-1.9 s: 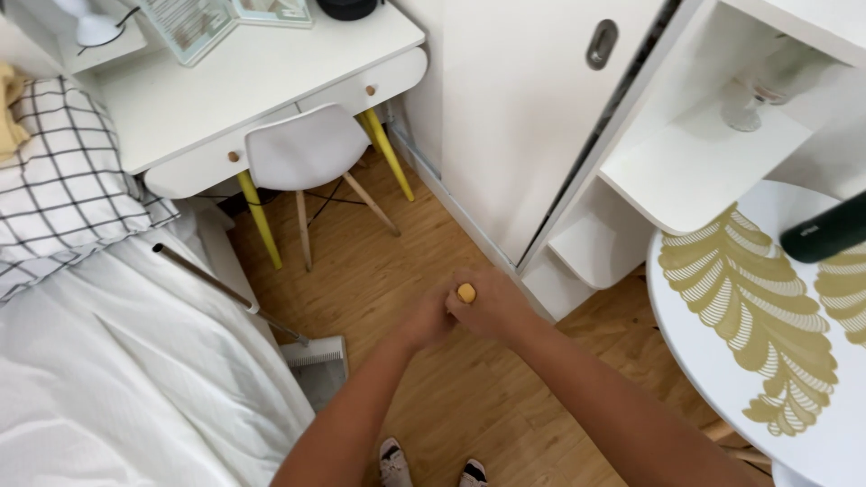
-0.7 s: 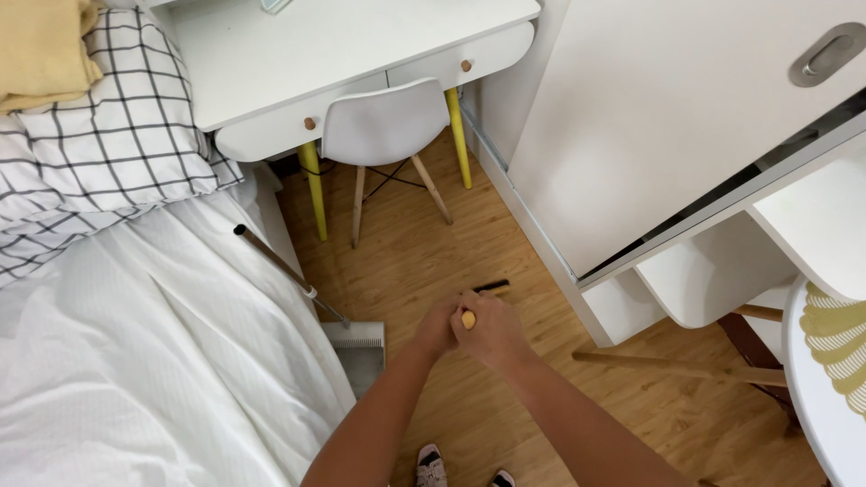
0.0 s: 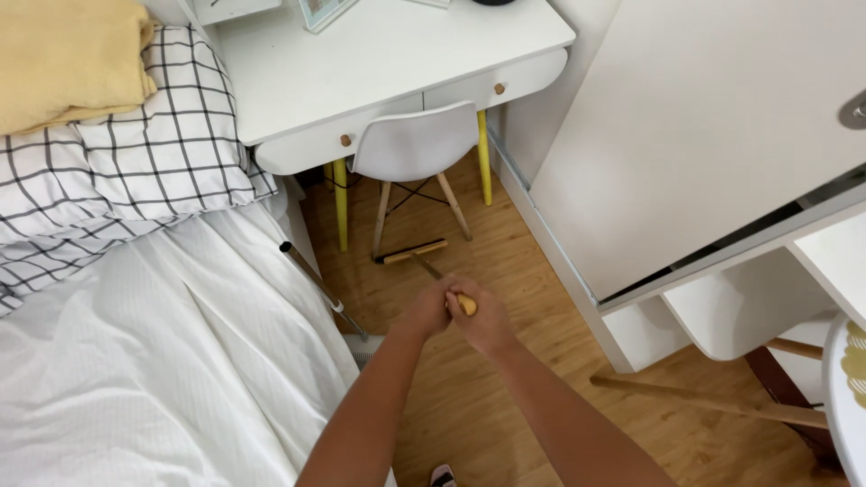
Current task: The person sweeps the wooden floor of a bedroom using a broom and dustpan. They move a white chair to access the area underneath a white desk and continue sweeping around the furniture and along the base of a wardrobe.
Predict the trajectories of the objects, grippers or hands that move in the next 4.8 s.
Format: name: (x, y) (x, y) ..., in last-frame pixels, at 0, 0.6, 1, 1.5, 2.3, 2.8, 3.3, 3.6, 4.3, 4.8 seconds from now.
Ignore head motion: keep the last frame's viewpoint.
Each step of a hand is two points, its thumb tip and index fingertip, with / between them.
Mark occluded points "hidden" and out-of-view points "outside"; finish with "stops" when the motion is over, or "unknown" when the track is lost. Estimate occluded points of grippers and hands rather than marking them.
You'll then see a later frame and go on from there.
broom with yellow grip and black bristles: (433, 273) (480, 333) (537, 395) (580, 473) outside (656, 409) (624, 341) (570, 279) (445, 203) (379, 206)
left hand: (457, 300)/(463, 287) (499, 368)/(502, 350) (555, 423)/(555, 407) (577, 480)/(573, 461) outside (622, 410)/(609, 385) (592, 337)/(586, 320) (546, 282)/(544, 269) (422, 227)/(413, 209) (325, 244)/(295, 225)
right hand: (448, 296)/(451, 286) (497, 370)/(503, 363) (562, 432)/(570, 423) outside outside (695, 465)/(685, 441) (659, 369)/(652, 349) (596, 294)/(590, 276) (440, 210)/(437, 198) (355, 198)/(361, 190)

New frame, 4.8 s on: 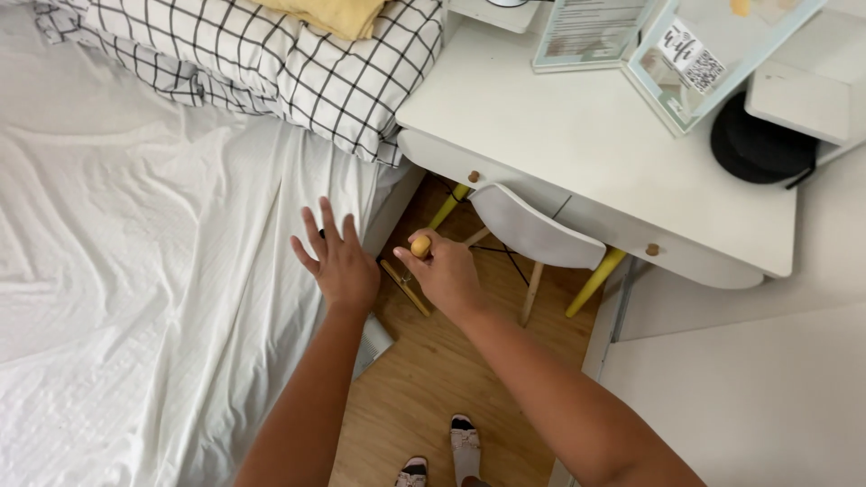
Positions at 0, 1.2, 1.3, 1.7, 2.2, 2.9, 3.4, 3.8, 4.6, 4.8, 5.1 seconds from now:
broom with yellow grip and black bristles: (410, 275) (393, 329) (388, 343) (335, 456) outside outside outside outside outside outside outside
gray long-handled dustpan: (369, 341) (374, 362) (373, 370) (360, 427) (320, 462) outside outside outside outside stops
left hand: (356, 256)/(349, 221) (366, 315)/(361, 320) (358, 328)/(352, 338) (324, 424)/(316, 445) outside outside outside outside outside outside outside
right hand: (396, 252)/(411, 247) (371, 312)/(391, 306) (364, 325)/(385, 319) (301, 442)/(323, 426) outside outside outside outside outside outside outside

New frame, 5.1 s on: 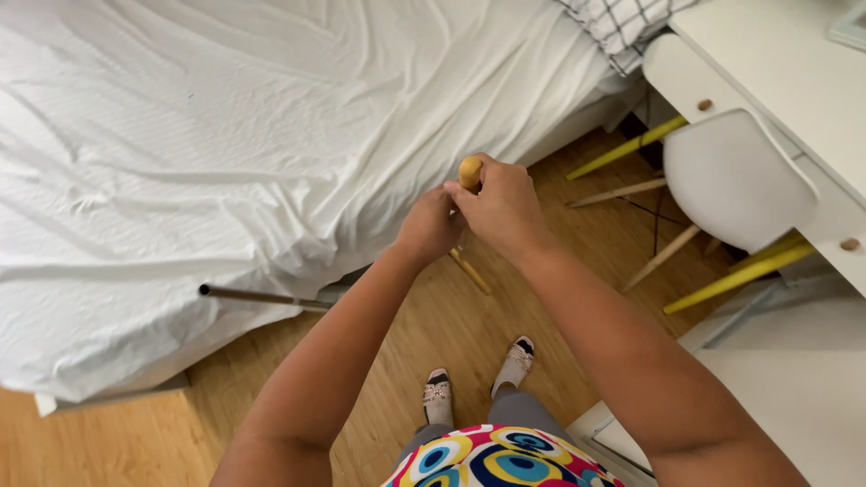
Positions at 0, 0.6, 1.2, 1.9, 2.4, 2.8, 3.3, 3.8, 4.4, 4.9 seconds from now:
broom with yellow grip and black bristles: (459, 223) (608, 157) (605, 147) (631, 134) (599, 159) (614, 164) (598, 162) (564, 209) (610, 160) (598, 169)
left hand: (468, 212)/(467, 200) (609, 187)/(619, 171) (603, 196)/(615, 181) (608, 176)/(635, 150) (597, 190)/(618, 162) (594, 195)/(617, 174) (581, 186)/(610, 151) (560, 186)/(602, 149) (566, 193)/(609, 144) (566, 187)/(599, 134)
right hand: (446, 184)/(465, 181) (619, 183)/(620, 164) (623, 186)/(623, 177) (624, 183)/(633, 178) (594, 224)/(597, 217) (634, 219)/(631, 213) (592, 216)/(601, 206) (582, 245)/(582, 234) (615, 177)/(617, 178) (579, 195)/(582, 188)

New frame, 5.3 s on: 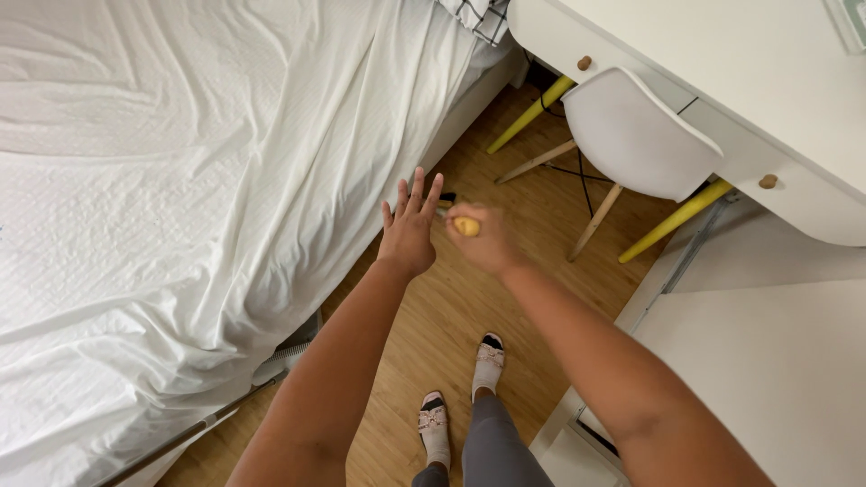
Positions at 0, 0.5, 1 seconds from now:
broom with yellow grip and black bristles: (451, 216) (455, 209) (394, 247)
left hand: (414, 235)/(439, 173) (395, 242)/(421, 177) (382, 253)/(384, 187)
right hand: (446, 225)/(446, 219) (442, 217)/(446, 213) (392, 249)/(394, 246)

